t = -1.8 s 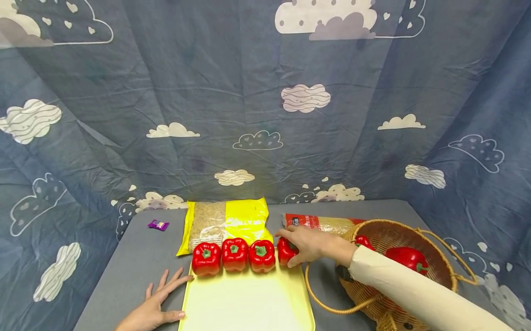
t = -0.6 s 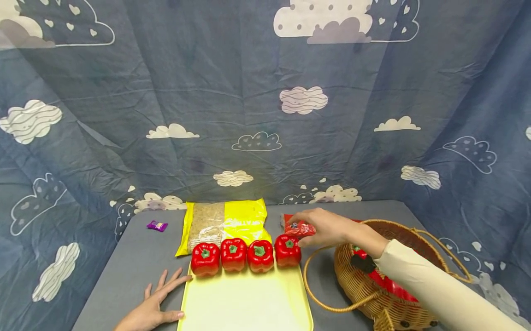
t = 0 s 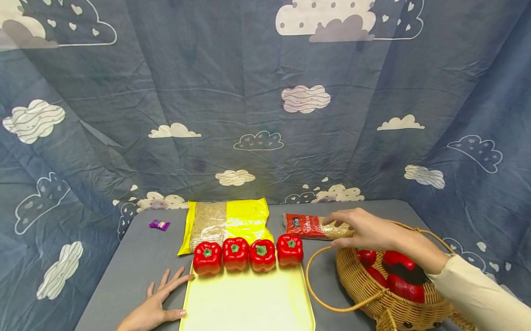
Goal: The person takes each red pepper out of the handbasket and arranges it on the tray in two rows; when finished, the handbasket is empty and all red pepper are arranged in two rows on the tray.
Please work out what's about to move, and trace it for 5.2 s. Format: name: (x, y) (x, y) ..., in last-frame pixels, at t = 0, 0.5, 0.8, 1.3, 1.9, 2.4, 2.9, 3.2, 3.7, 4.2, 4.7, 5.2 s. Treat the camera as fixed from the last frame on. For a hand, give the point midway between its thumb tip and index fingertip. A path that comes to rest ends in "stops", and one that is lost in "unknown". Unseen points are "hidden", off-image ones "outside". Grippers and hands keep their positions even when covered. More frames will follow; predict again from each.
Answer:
red bell pepper: (366, 257) (366, 257) (366, 257) (366, 257) (367, 248) (370, 249) (371, 253) (370, 251) (374, 248) (375, 235) (367, 232) (347, 230)
right hand: (332, 234) (351, 237) (360, 242) (370, 247) (373, 251) (372, 250) (373, 253) (373, 252) (377, 245) (378, 233) (367, 232) (350, 233)

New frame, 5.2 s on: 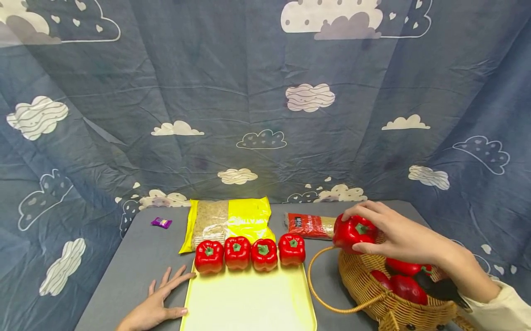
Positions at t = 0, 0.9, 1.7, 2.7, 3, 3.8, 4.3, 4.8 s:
red bell pepper: (354, 234) (309, 250) (254, 271) (214, 286) (210, 288) (205, 284) (203, 287) (202, 288)
right hand: (353, 234) (305, 252) (252, 271) (214, 284) (209, 286) (206, 280) (203, 284) (202, 284)

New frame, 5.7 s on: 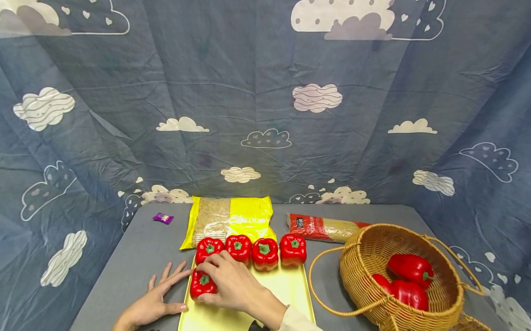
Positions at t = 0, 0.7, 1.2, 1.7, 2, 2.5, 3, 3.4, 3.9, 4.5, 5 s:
right hand: (205, 282) (203, 282) (209, 278) (241, 271) (266, 268) (320, 260) (370, 251) (388, 250) (397, 248) (398, 263) (401, 267)

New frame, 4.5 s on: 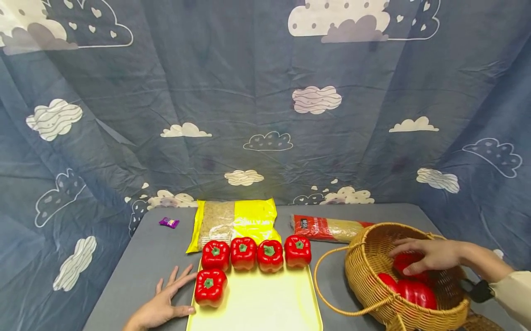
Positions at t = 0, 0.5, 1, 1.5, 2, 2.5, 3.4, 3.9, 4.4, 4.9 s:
red bell pepper: (411, 265) (409, 264) (405, 266) (404, 265) (397, 257) (393, 244) (353, 229) (323, 234) (293, 243) (276, 257)
right hand: (404, 261) (407, 266) (409, 266) (409, 264) (398, 257) (394, 245) (355, 229) (328, 229) (299, 238) (283, 252)

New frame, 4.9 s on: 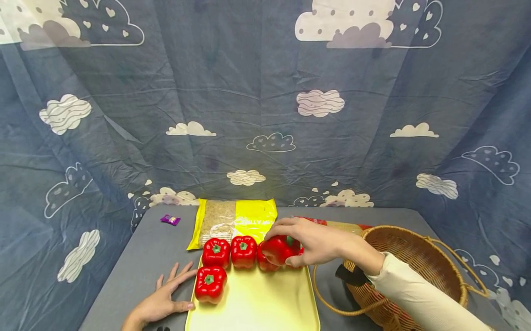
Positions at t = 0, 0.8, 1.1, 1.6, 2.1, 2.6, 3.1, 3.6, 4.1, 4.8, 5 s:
red bell pepper: (280, 250) (257, 269) (252, 274) (249, 277) (246, 278) (246, 281) stops
right hand: (284, 250) (261, 269) (258, 274) (254, 279) (253, 275) (253, 279) (251, 279) (251, 281) (250, 281) (263, 270) (272, 264)

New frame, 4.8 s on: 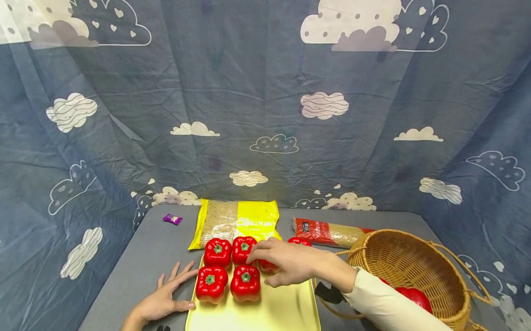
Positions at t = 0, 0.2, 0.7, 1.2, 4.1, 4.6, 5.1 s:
right hand: (264, 271) (273, 265) (305, 258) (327, 259) (401, 282) (400, 286) unknown

